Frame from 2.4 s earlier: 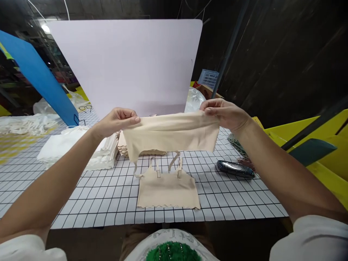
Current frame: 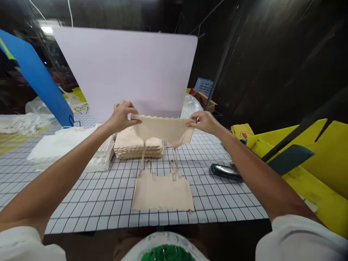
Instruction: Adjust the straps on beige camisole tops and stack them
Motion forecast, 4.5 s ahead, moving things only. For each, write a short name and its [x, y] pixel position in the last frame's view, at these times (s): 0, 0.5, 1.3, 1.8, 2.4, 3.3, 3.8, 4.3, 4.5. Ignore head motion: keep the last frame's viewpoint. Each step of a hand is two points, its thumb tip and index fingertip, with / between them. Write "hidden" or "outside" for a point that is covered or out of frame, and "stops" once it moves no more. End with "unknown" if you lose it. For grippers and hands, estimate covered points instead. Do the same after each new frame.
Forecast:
beige camisole top: [162, 130] [162, 182] [161, 193] [162, 192] [161, 190] [161, 191] [162, 192] [160, 196] [159, 196]
left hand: [140, 122]/[136, 120] [135, 187]/[143, 187] [141, 160]/[143, 161] [143, 158]/[140, 160] [152, 163]/[153, 164] [155, 169]/[153, 171] [152, 183]/[150, 180] [152, 188]/[148, 186] [152, 186]/[149, 186]
right hand: [186, 126]/[189, 124] [191, 185]/[187, 188] [157, 179]/[157, 180] [150, 173]/[150, 175] [151, 154]/[150, 157] [152, 170]/[147, 168] [155, 172]/[154, 174] [155, 178]/[154, 181] [153, 178]/[153, 181]

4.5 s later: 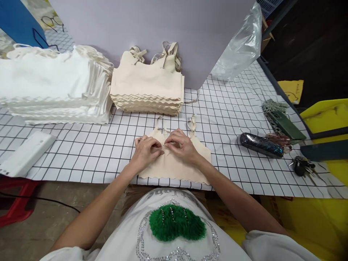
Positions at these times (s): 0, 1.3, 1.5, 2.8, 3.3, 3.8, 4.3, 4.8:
beige camisole top: [172, 162] [174, 162] [175, 160] [175, 158] [175, 158] [178, 153] [174, 154] [183, 156]
left hand: [163, 150]/[159, 150] [165, 149]/[162, 152] [165, 148]/[161, 150] [138, 160]/[141, 154] [150, 147]/[145, 141] [157, 147]/[156, 136] [141, 168]/[146, 167] [178, 143]/[179, 145]
right hand: [166, 143]/[165, 146] [166, 145]/[168, 151] [164, 138]/[166, 140] [209, 170]/[206, 162] [208, 155]/[210, 152] [204, 152]/[202, 144] [198, 167]/[193, 155] [191, 114]/[193, 115]

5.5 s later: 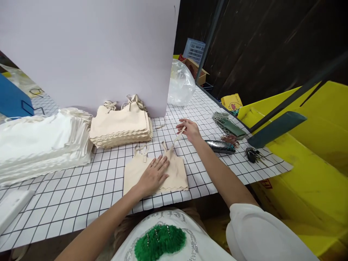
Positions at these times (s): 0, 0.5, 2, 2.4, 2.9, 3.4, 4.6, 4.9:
left hand: [168, 174]/[170, 160] [168, 174]/[171, 161] [177, 164]/[178, 161] [170, 166]/[171, 171] [167, 166]/[165, 169] [167, 164]/[165, 162] [168, 165]/[165, 170] [169, 166]/[165, 171]
right hand: [181, 121]/[180, 121] [174, 147]/[169, 145] [170, 151]/[175, 153] [173, 147]/[179, 151] [171, 157]/[168, 154] [171, 159]/[171, 161] [170, 159]/[171, 163] [169, 160]/[171, 165]

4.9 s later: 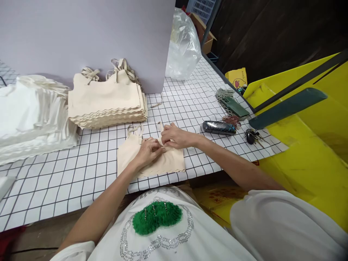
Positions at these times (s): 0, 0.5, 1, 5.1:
left hand: [166, 148]/[161, 153] [166, 149]/[161, 154] [165, 149]/[161, 154] [108, 174]/[105, 166]
right hand: [166, 143]/[168, 148] [165, 144]/[168, 149] [164, 144]/[167, 149] [192, 103]/[192, 95]

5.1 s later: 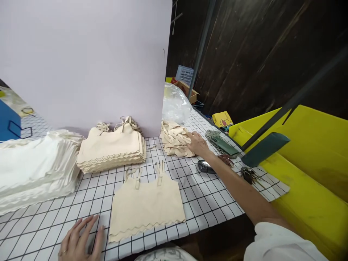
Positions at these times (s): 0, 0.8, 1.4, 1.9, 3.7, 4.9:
beige camisole top: hidden [182, 126] [150, 135] [116, 141] [113, 172] [135, 126]
left hand: [99, 229]/[98, 217] [134, 170]/[137, 161] [125, 141]/[134, 145] [91, 138]/[99, 135] [106, 154]/[98, 160] [97, 123]/[98, 113]
right hand: [185, 145]/[184, 138] [192, 94]/[196, 102] [177, 77]/[178, 71] [145, 117]/[151, 115] [116, 154]/[118, 151] [164, 120]/[170, 116]

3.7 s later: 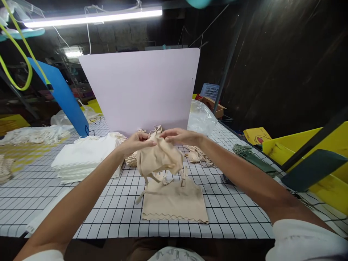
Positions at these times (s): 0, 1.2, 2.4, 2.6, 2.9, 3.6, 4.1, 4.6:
beige camisole top: [159, 156] [171, 130] [173, 172] [173, 175] [174, 195] [174, 197] [175, 198] [171, 197]
left hand: [156, 143]/[150, 148] [148, 126]/[148, 120] [147, 168]/[152, 167] [145, 180]/[153, 178] [143, 204]/[155, 203] [149, 204]/[154, 200] [150, 203]/[155, 199] [155, 176]/[155, 179]
right hand: [163, 143]/[161, 144] [193, 127]/[197, 125] [202, 165]/[198, 165] [204, 179]/[200, 179] [208, 208]/[203, 210] [200, 192]/[200, 196] [195, 182]/[193, 183] [189, 196]/[185, 186]

